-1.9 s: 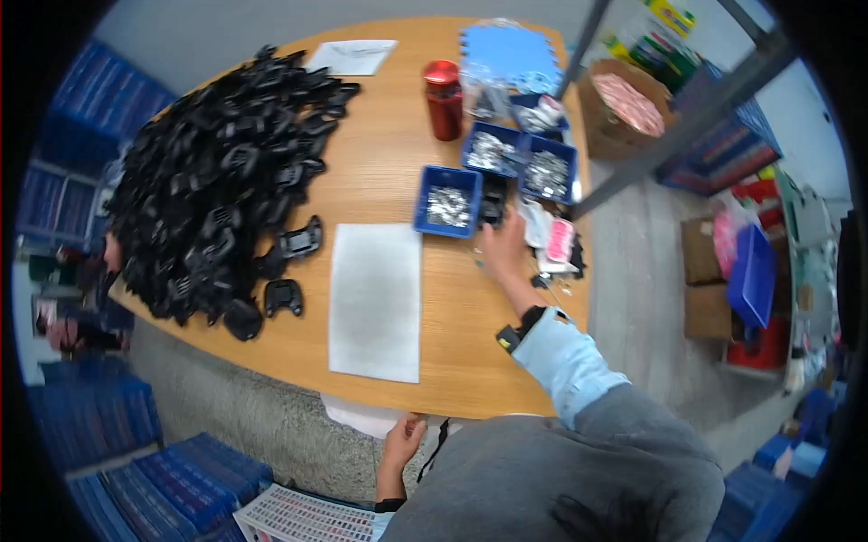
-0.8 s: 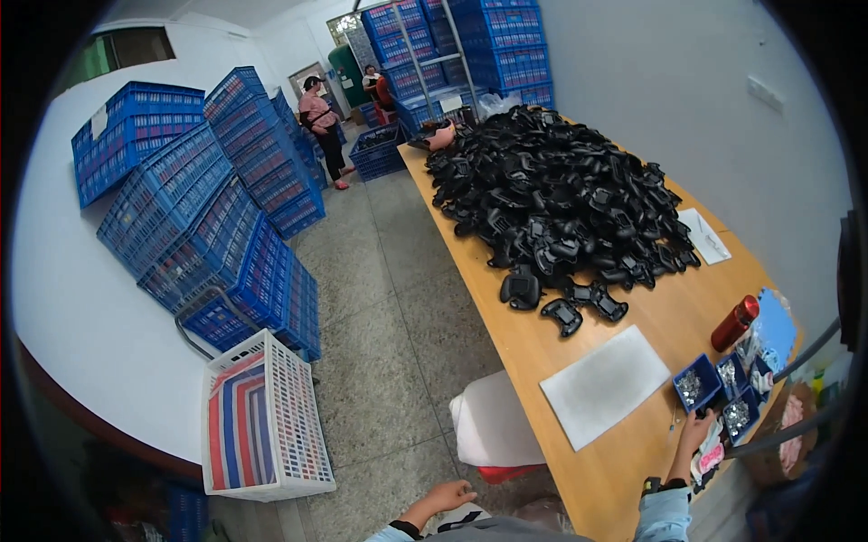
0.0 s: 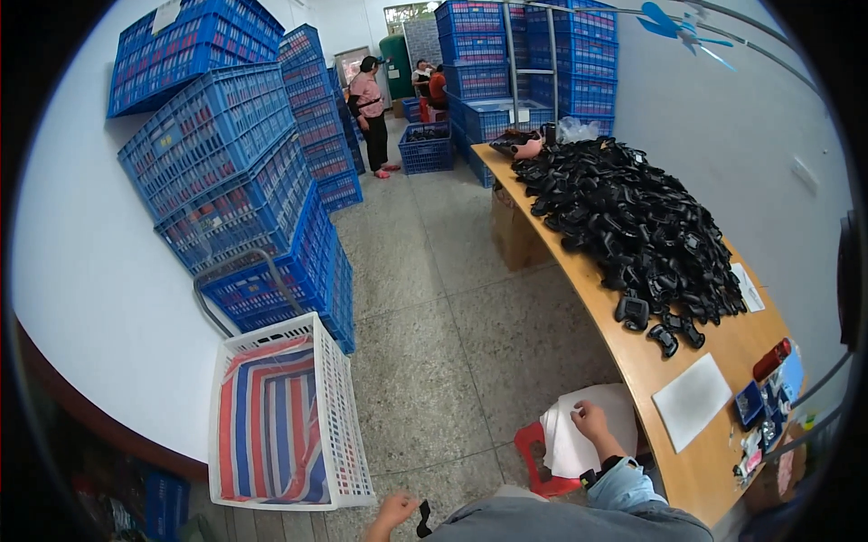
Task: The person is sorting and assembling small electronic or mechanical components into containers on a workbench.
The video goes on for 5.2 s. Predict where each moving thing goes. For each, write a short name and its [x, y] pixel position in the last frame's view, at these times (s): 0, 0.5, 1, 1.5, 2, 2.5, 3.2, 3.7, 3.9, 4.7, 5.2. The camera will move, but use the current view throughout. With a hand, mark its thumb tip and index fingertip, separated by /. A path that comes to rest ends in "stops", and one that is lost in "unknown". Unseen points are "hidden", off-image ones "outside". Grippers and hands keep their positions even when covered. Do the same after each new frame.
left hand: [420, 503]/[411, 499] [399, 458]/[393, 459] [382, 405]/[379, 411] [351, 370]/[347, 373] [378, 331]/[371, 340] [364, 372]/[368, 372] [378, 345]/[370, 354] [363, 325]/[358, 332] [356, 335]/[348, 339] [351, 318]/[346, 322] [349, 322]/[344, 326]
right hand: [574, 416]/[578, 410] [564, 423]/[566, 428] [506, 338]/[511, 342] [493, 336]/[497, 340] [504, 355]/[508, 360] [503, 334]/[507, 341] [510, 352]/[514, 360] [478, 351]/[481, 357] [452, 350]/[457, 356] [425, 407]/[428, 415] [420, 400]/[423, 399]

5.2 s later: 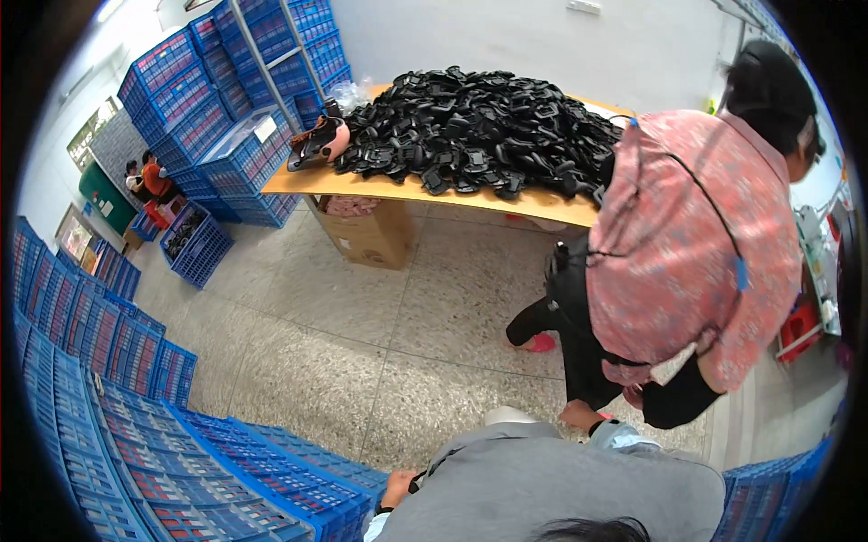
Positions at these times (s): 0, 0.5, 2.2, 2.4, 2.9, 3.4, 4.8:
left hand: [414, 473]/[411, 480] [412, 482]/[405, 486] [450, 204]/[425, 182] [458, 199]/[432, 174] [461, 192]/[433, 169] [458, 191]/[430, 169] [466, 182]/[464, 166]
right hand: [567, 424]/[568, 421] [560, 406]/[564, 405] [526, 204]/[549, 176] [518, 204]/[530, 173] [515, 200]/[523, 176] [519, 197]/[519, 170] [606, 211]/[624, 221]

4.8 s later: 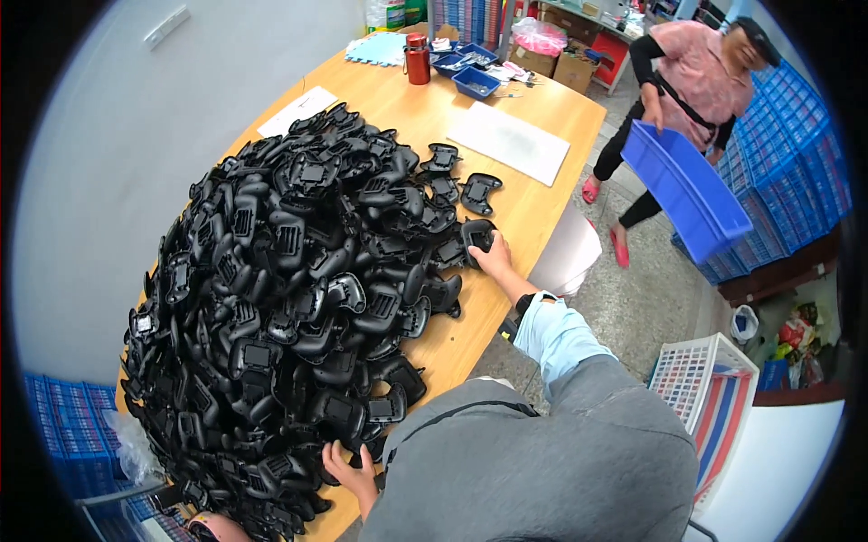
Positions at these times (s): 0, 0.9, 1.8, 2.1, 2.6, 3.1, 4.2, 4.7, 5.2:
black game controller shell: [477, 238] [489, 230] [456, 245] [379, 210] [285, 282] stops
black game controller shell: hidden [339, 473] [339, 473] [339, 473] [339, 473] [339, 473] [339, 473] [344, 475] [335, 490]
left hand: [364, 451]/[336, 445] [384, 452]/[381, 452] [382, 450]/[379, 450] [382, 450]/[379, 451] [375, 470]/[378, 471] [371, 467]/[375, 469] [350, 483]/[348, 487] [346, 481]/[354, 486] [345, 486]/[357, 489]
right hand: [472, 249]/[494, 229] [485, 245]/[500, 224] [466, 242]/[463, 243] [380, 236]/[377, 211] [466, 209]/[473, 198] [464, 321]/[462, 314] [511, 342]/[513, 337] [484, 343]/[469, 332] [468, 342]/[468, 337]

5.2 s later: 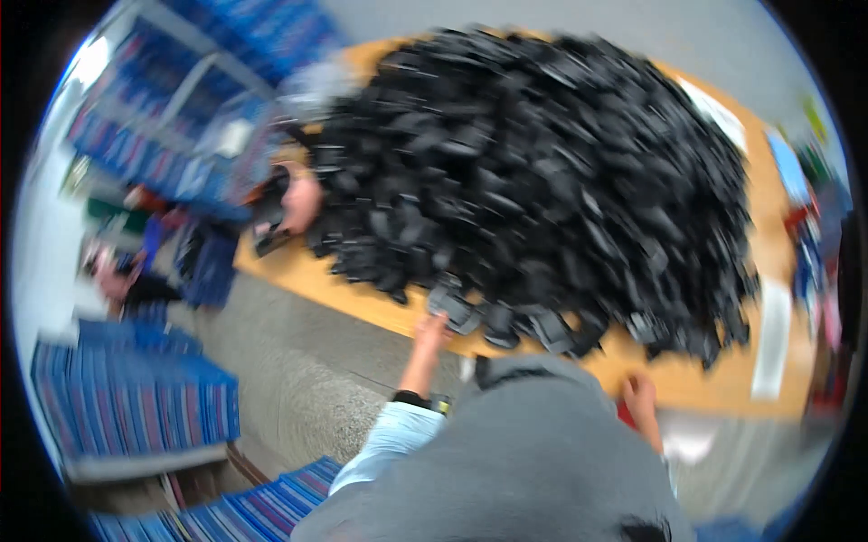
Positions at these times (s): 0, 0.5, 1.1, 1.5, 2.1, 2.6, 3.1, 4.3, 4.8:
black game controller shell: [454, 309] [462, 310] [467, 312] [458, 307] [455, 309] [453, 292] [475, 274] [447, 199] [447, 199]
left hand: [445, 312]/[444, 323] [455, 315]/[457, 323] [464, 315]/[460, 315] [447, 313]/[447, 320] [443, 315]/[444, 322] [434, 298]/[436, 296] [461, 282]/[460, 281] [442, 259]/[448, 259] [398, 331]/[404, 331]
right hand: [627, 381]/[630, 379] [628, 371]/[632, 381] [631, 371]/[635, 385] [621, 369]/[620, 385] [621, 368]/[619, 382] [624, 368]/[624, 381] [626, 369]/[625, 383] [627, 369]/[626, 382] [599, 353]/[604, 361]

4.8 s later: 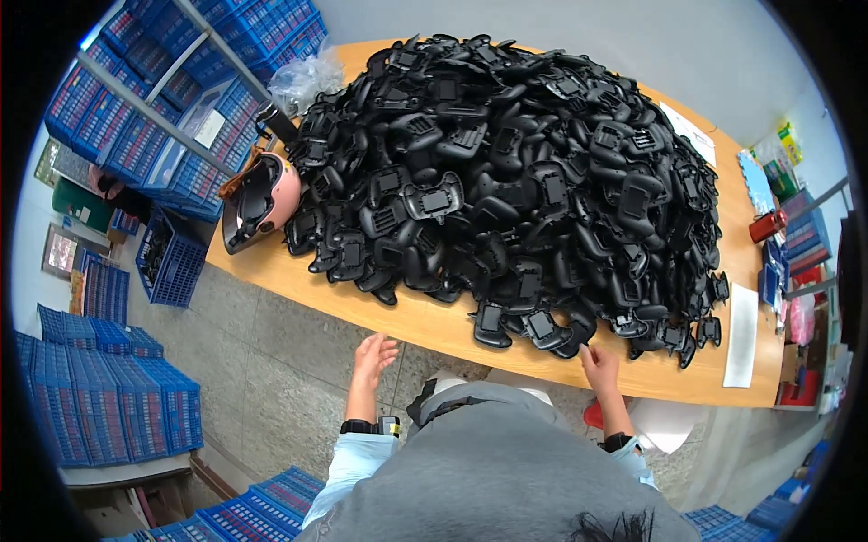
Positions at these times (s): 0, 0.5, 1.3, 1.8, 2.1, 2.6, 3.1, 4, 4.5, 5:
left hand: [380, 335]/[385, 336] [303, 405]/[308, 404] [289, 459]/[290, 463] [283, 447]/[289, 450] [231, 403]/[237, 407] [208, 406]/[214, 411] [228, 442]/[231, 442] [135, 343]/[138, 345] [136, 353]/[139, 357] [127, 325]/[128, 328]
right hand: [584, 349]/[588, 357] [422, 333]/[426, 328] [451, 199]/[454, 183] [433, 196]/[442, 174] [325, 239]/[344, 243] [279, 277]/[280, 267] [185, 287]/[189, 283] [205, 302]/[209, 301] [135, 277]/[138, 274] [136, 290]/[139, 288]

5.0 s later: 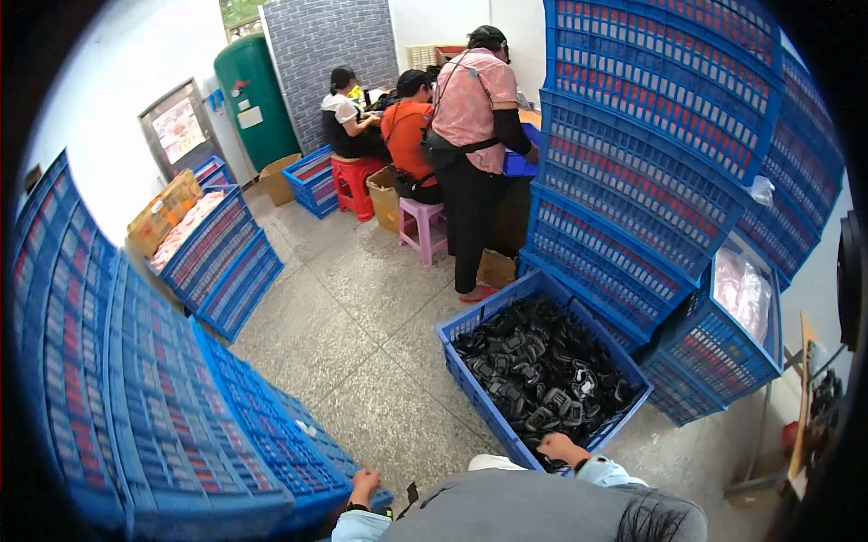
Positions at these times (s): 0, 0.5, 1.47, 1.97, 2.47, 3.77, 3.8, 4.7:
left hand: [380, 470]/[381, 477] [345, 424]/[343, 433] [285, 326]/[284, 332] [283, 330]/[281, 336] [288, 306]/[286, 312] [284, 254]/[290, 254] [284, 254]/[290, 254] [299, 246]/[295, 251]
right hand: [542, 452]/[546, 449] [510, 393]/[513, 392] [430, 359]/[434, 365] [366, 225]/[370, 227] [402, 275]/[408, 280] [360, 264]/[363, 269] [360, 263]/[363, 268] [356, 268]/[357, 275]

